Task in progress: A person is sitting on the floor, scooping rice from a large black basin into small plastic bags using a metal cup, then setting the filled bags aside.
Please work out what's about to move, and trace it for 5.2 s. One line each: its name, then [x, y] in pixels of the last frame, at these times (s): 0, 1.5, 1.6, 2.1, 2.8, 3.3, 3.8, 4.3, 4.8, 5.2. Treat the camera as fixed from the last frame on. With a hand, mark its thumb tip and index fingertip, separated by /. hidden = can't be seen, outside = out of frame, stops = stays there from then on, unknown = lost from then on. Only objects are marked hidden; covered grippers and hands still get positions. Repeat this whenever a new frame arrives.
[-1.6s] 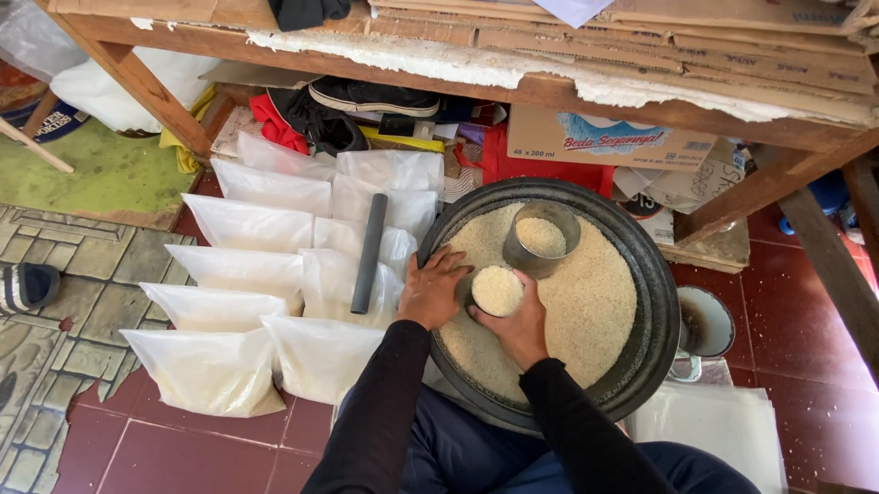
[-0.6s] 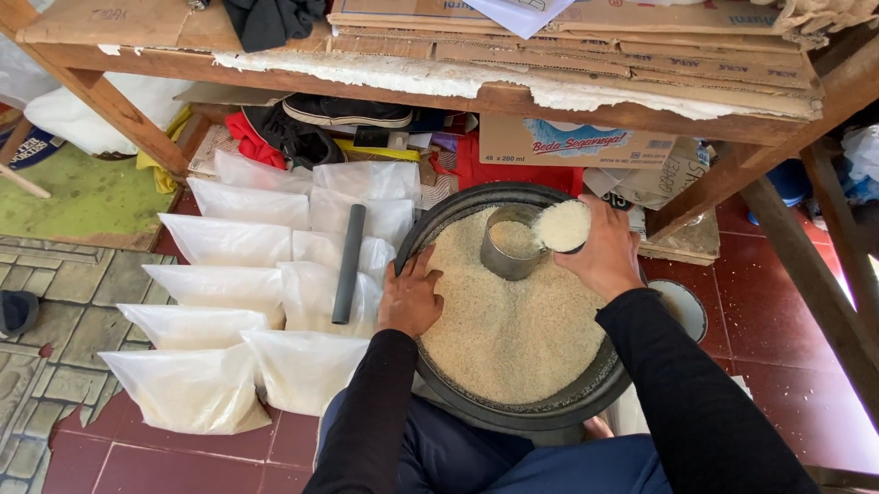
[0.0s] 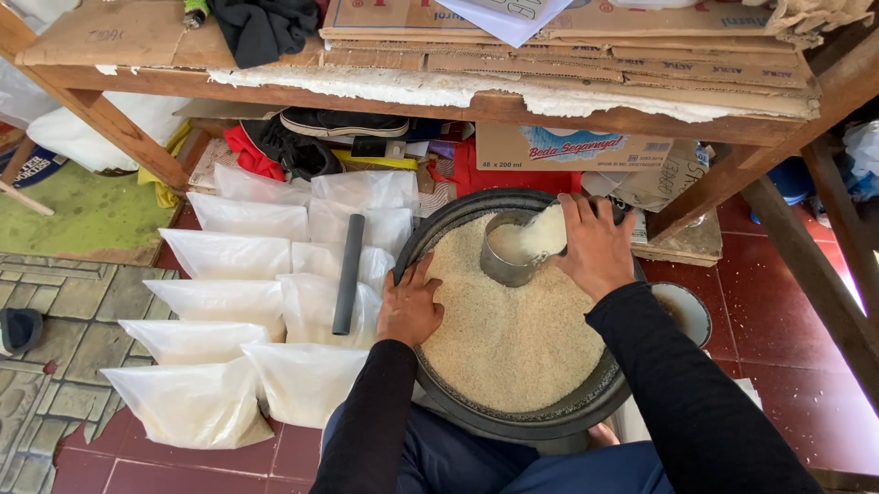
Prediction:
small metal scoop cup: [563, 229] [582, 207] [576, 201] [570, 184] [572, 183] [584, 190] [532, 335] [536, 314] [554, 248] [570, 230]
right hand: [562, 250]/[564, 195] [576, 228]/[556, 190] [572, 222]/[551, 185] [564, 206]/[541, 174] [566, 207]/[539, 176] [583, 215]/[552, 183] [532, 360]/[507, 319] [539, 341]/[538, 284] [564, 268]/[554, 210] [576, 250]/[559, 197]

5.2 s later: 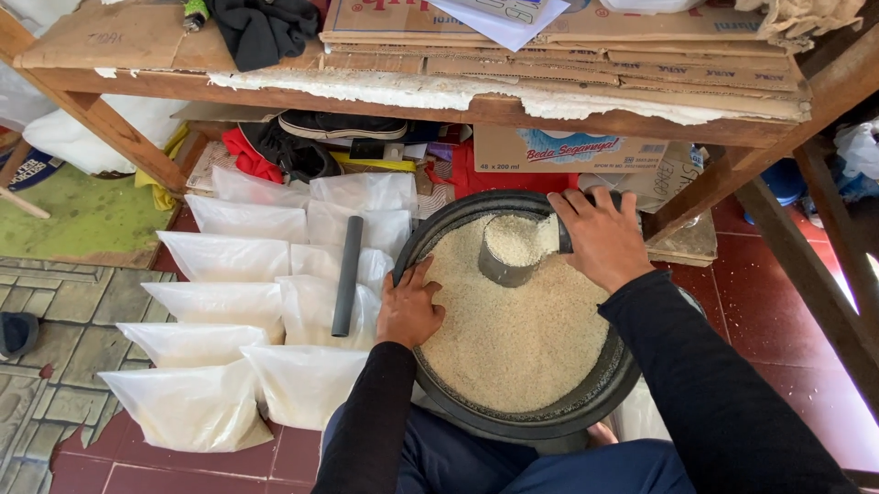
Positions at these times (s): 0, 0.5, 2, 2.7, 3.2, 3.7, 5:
small metal scoop cup: [566, 231] [559, 196] [458, 307] [451, 311] stops
gray plastic pipe: [347, 276] [347, 276] [347, 276] [348, 281] [342, 273] [450, 228] [509, 224]
left hand: [433, 307]/[436, 291] [432, 308]/[435, 290] [426, 295]/[437, 259] [384, 288]/[380, 272] [351, 309]/[329, 309] [423, 263]/[412, 245] [474, 244]/[467, 223]
right hand: [573, 250]/[555, 198] [554, 208]/[531, 178] [457, 343]/[478, 279] [575, 341]/[584, 333] [584, 344]/[593, 338] stops

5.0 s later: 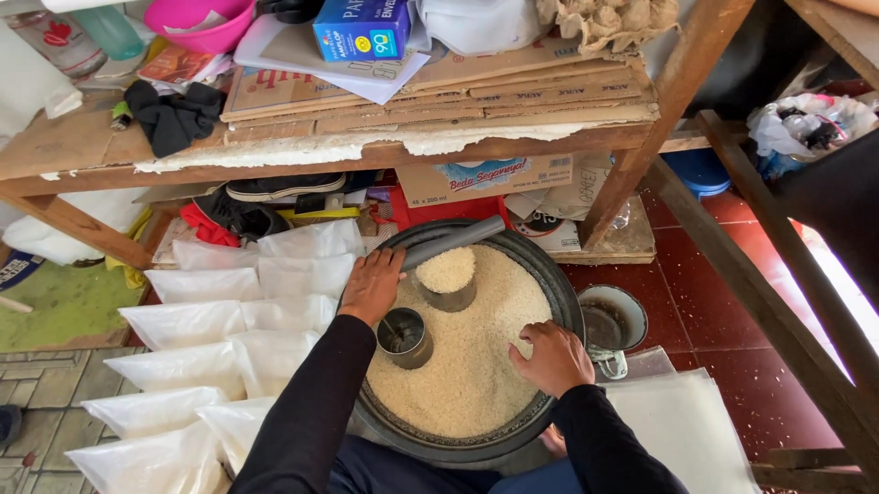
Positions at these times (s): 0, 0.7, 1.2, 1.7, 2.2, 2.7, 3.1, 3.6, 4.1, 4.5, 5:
gray plastic pipe: [439, 246] [434, 246] [446, 256] [451, 274] [377, 253] [300, 314] [292, 313] [303, 318] stops
translucent plastic bag: [680, 431] [680, 431] [680, 431] [680, 431] [680, 431] [680, 431] [680, 431] [680, 431] [680, 431] [680, 431] outside
left hand: [406, 270]/[399, 252] [404, 269]/[395, 255] [411, 279]/[403, 264] [412, 301]/[405, 283] [354, 295]/[344, 284] [299, 348]/[285, 353] [326, 321]/[320, 314] [417, 354]/[381, 305] [393, 347]/[365, 304] [578, 388]/[587, 358] [604, 390]/[615, 361]
right hand: [512, 347]/[526, 342] [511, 347]/[523, 340] [511, 348]/[523, 341] [510, 350]/[523, 344] [505, 350]/[520, 344] [500, 347]/[515, 343] [501, 349]/[516, 346] [508, 349]/[522, 345] [543, 353]/[554, 335] outside outside

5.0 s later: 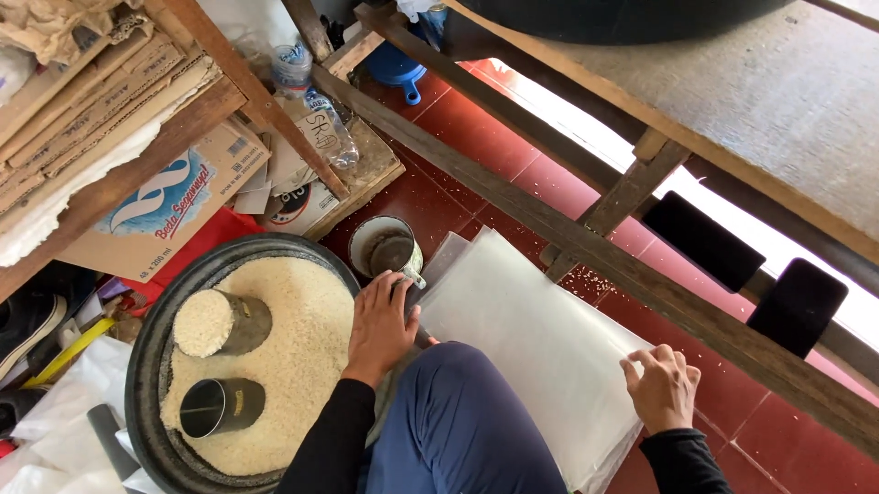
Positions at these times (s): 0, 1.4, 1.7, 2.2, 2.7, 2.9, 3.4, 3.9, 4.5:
translucent plastic bag: [543, 343] [567, 342] [558, 352] [570, 315] [597, 283] [627, 283] [573, 238] [476, 240] [247, 304]
left hand: [416, 309]/[407, 280] [419, 309]/[409, 282] [423, 306]/[411, 280] [397, 269]/[379, 250] [389, 257]/[392, 252] [404, 256]/[405, 253] [420, 261]/[422, 254] [291, 318]/[290, 290] [112, 420]/[138, 405]
right hand: [624, 363]/[634, 362] [642, 333]/[641, 321] [614, 350]/[611, 333] [691, 299]/[690, 285] [783, 238]/[785, 194] [841, 251]/[838, 170] [663, 253]/[680, 190] [586, 288]/[601, 223] outside

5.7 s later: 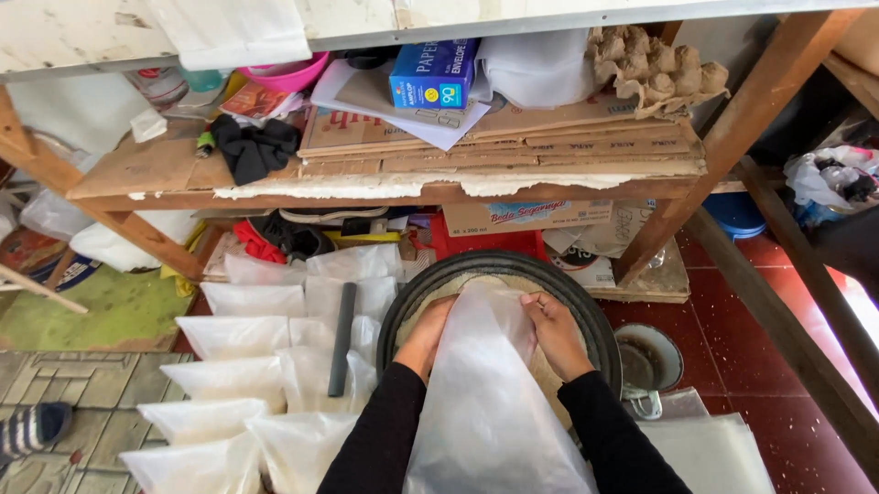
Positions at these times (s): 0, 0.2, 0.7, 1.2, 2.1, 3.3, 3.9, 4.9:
large metal measuring cup: [492, 316] hidden hidden hidden [489, 306] [533, 341] [522, 337] [669, 341]
translucent plastic bag: [488, 391] [506, 381] [485, 312] [464, 346] [455, 340] [513, 327] [504, 351] [531, 354]
left hand: [462, 301]/[471, 304] [446, 291]/[455, 294] [437, 291]/[440, 280] [442, 299]/[446, 293] [491, 306]/[486, 313] [495, 324]/[551, 343] [476, 338]/[533, 351] [484, 340]/[525, 361]
right hand: [527, 303]/[519, 308] [538, 286]/[529, 300] [538, 304]/[526, 304] [523, 320]/[516, 313] [494, 334]/[505, 291] [500, 364]/[552, 312] [501, 344]/[530, 293] [631, 353]/[682, 335]

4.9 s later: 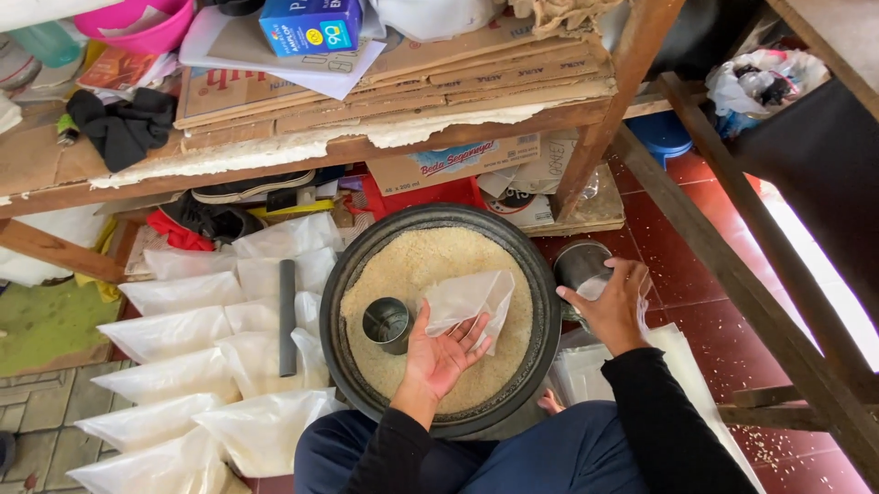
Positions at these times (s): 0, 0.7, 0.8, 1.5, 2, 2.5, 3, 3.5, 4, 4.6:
large metal measuring cup: [588, 273] [593, 295] stops
translucent plastic bag: [467, 305] [466, 321] [459, 319] [447, 277] [444, 271] [438, 281] [439, 259] [445, 260] [451, 254] [455, 247]
left hand: [419, 297]/[462, 312] [463, 339]/[429, 334] [445, 329]/[417, 312] [375, 207]/[368, 205] [388, 210]/[374, 182] [387, 211]/[393, 211] [360, 165]/[353, 163] [355, 174]/[354, 163] [364, 146]/[352, 139] [387, 234]/[385, 233]
right hand: [561, 289]/[607, 265] [509, 313]/[503, 306] [500, 307]/[496, 301] [508, 227]/[501, 229] [457, 301]/[455, 289] [474, 328]/[474, 306] [523, 283]/[528, 280] [545, 251]/[561, 251] [560, 250]/[568, 248] [560, 243]/[564, 244]

